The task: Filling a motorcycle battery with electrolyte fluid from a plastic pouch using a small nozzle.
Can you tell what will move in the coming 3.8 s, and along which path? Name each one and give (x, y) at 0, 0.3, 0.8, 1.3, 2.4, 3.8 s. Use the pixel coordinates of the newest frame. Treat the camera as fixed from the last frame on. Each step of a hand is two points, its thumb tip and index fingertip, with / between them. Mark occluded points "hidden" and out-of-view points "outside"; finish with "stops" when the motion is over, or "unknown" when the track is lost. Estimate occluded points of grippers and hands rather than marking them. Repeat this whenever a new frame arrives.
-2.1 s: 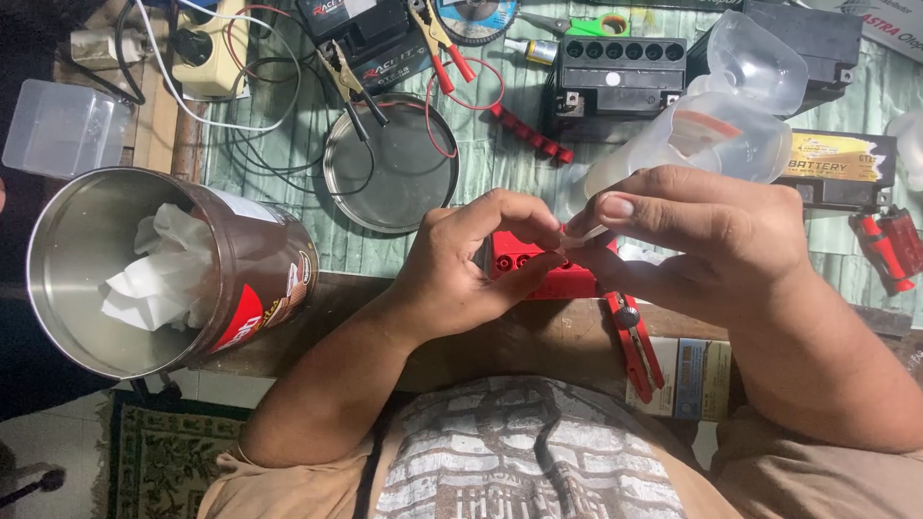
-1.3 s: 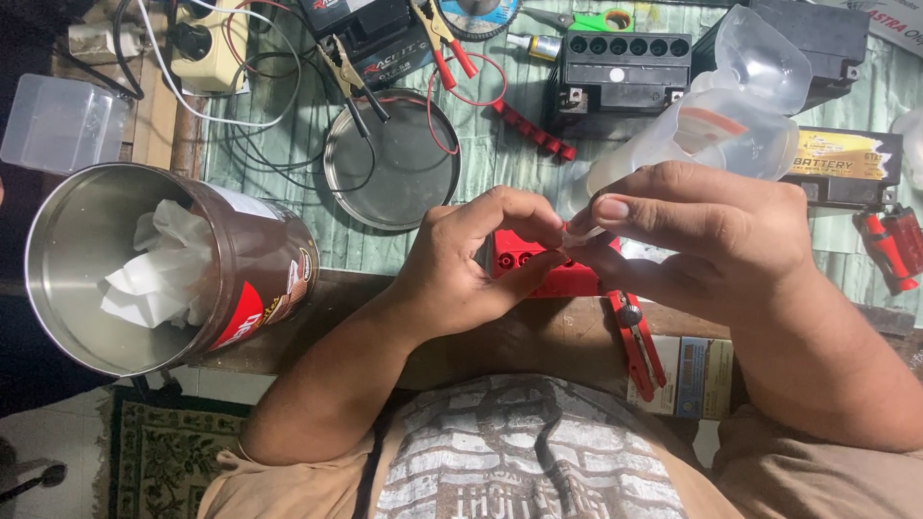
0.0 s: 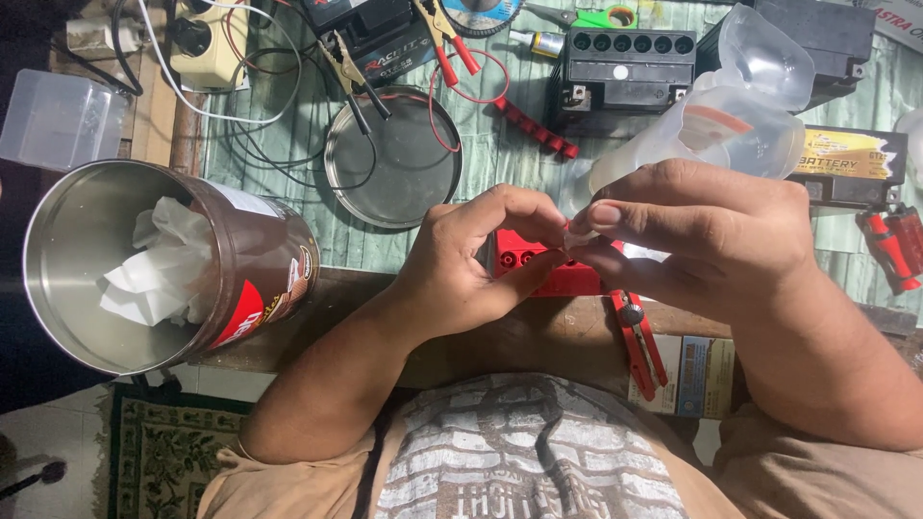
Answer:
right hand: (583, 259)/(602, 212) (585, 259)/(599, 212) (584, 259)/(595, 219) (582, 260)/(593, 220) (578, 261)/(584, 229) (566, 271)/(583, 239)

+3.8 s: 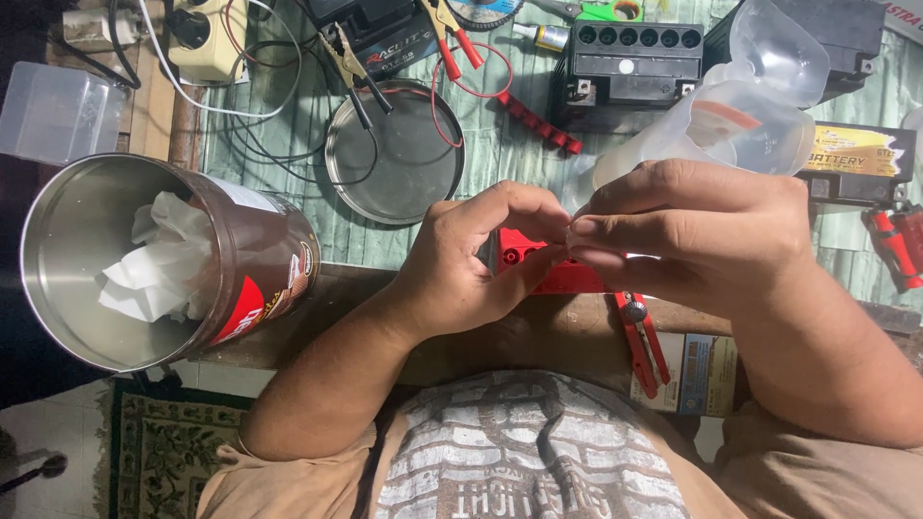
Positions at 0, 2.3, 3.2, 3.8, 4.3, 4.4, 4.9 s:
thin clear plastic syringe with white plunger: (571, 235) (859, 101) (796, 58) (804, 60) stops
left hand: (565, 252)/(563, 218) (828, 80)/(855, 44) (804, 72)/(775, 43) (801, 77)/(759, 63) (802, 77)/(749, 70) stops
right hand: (570, 269)/(588, 237) outside (790, 54)/(815, 59) (794, 58)/(828, 59) (801, 50)/(831, 57) (807, 48)/(837, 57) (806, 45)/(846, 53)

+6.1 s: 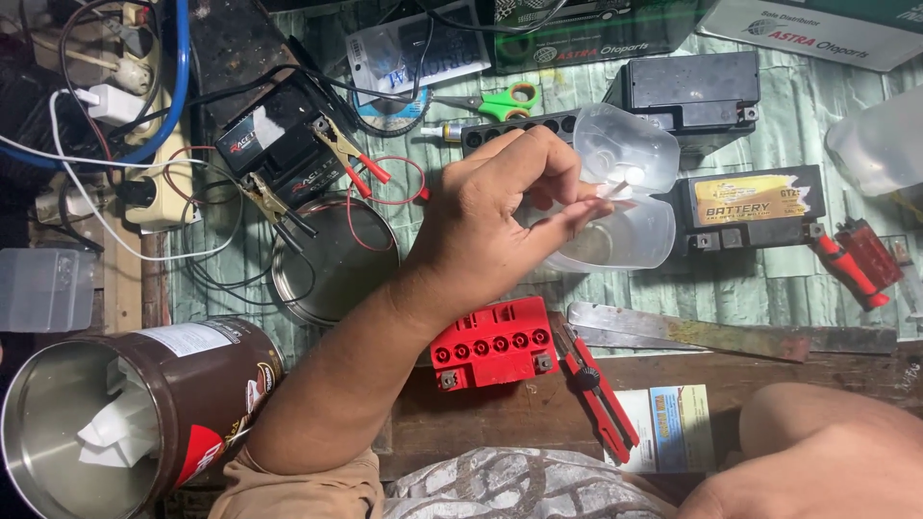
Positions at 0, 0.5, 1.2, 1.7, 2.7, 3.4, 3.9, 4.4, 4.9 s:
right hand: outside/(903, 508) (765, 397)/(831, 374) (609, 179)/(644, 171) (612, 182)/(648, 176) (623, 172)/(657, 166) (626, 180)/(668, 167) (628, 177)/(669, 169) (626, 175)/(675, 163) (629, 176)/(684, 160)

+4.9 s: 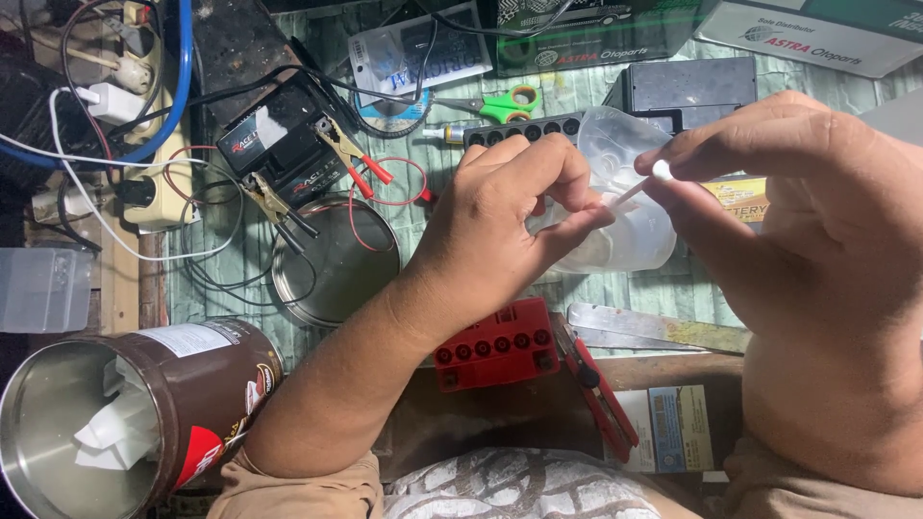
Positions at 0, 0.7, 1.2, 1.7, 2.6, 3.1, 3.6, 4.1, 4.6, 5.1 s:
thin clear plastic syringe with white plunger: (611, 203) (613, 201) (614, 202) (616, 201) (644, 235) (666, 413) (522, 397) (497, 369) (492, 363) (490, 360)
left hand: (619, 215)/(574, 209) (618, 216)/(571, 209) (617, 217)/(572, 209) (615, 216)/(570, 210) (629, 245)/(587, 238) (623, 430)/(605, 461) (519, 407)/(481, 393) (501, 395)/(459, 379) (500, 393)/(453, 376) (501, 397)/(459, 367)
right hand: (633, 176)/(688, 160) (647, 173)/(700, 167) (654, 171)/(715, 163) (657, 167)/(713, 166) (629, 269)/(743, 228) (651, 380)/(726, 355) (538, 402)/(600, 386) (510, 386)/(536, 334) (499, 365)/(513, 321) (499, 377)/(505, 334)

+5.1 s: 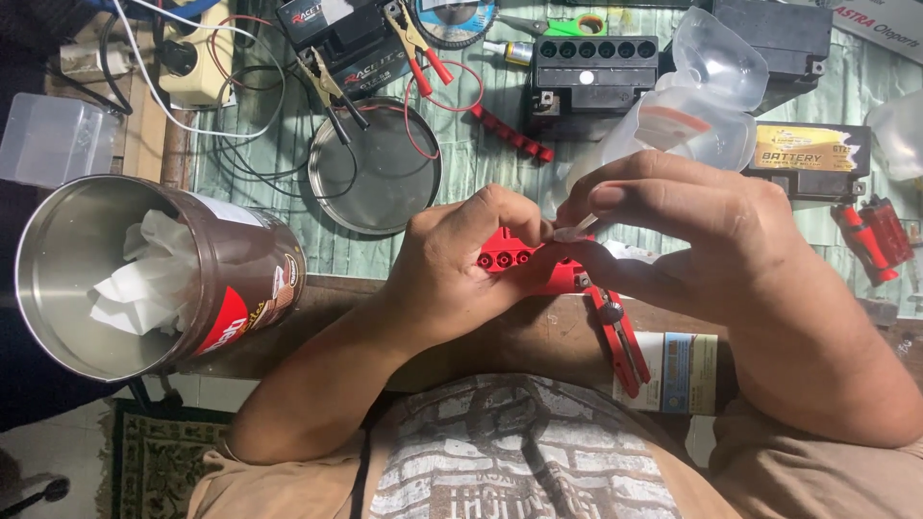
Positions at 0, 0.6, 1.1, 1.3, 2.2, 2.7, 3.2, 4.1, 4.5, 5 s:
left hand: (569, 275)/(534, 238) (573, 279)/(542, 236) (569, 275)/(535, 236) (569, 270)/(536, 233) (554, 251)/(538, 230) stops
right hand: (571, 255)/(594, 202) (578, 261)/(619, 181) (576, 262)/(610, 177) (572, 258)/(607, 178) (584, 252)/(609, 173) (578, 243)/(604, 178) (574, 260)/(601, 185) (575, 248)/(593, 194) (576, 252)/(588, 198) (573, 258)/(586, 201)

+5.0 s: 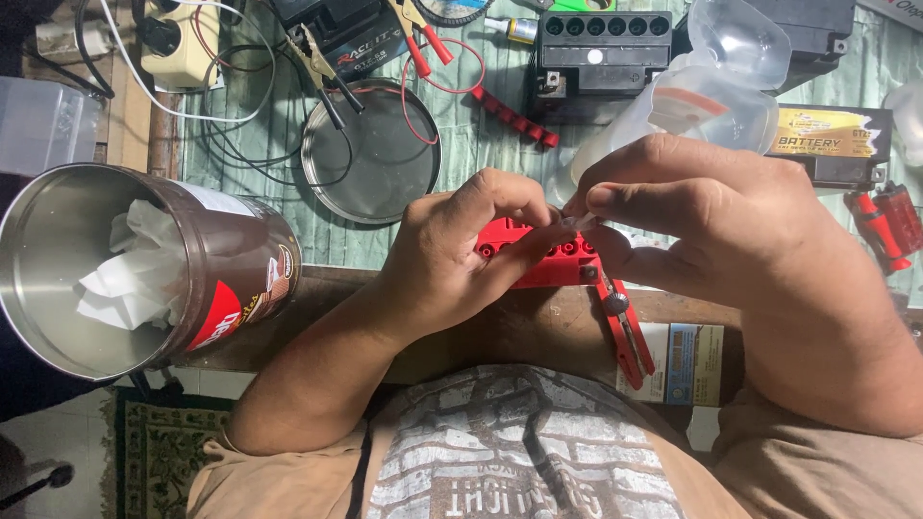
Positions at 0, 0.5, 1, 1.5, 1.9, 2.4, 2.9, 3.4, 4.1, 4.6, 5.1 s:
right hand: (581, 252)/(597, 191) (581, 256)/(596, 202) (580, 242)/(596, 205) (580, 240)/(594, 210) (580, 245)/(591, 210) (582, 244)/(590, 212) (580, 245)/(597, 217) (579, 246)/(589, 221) stops

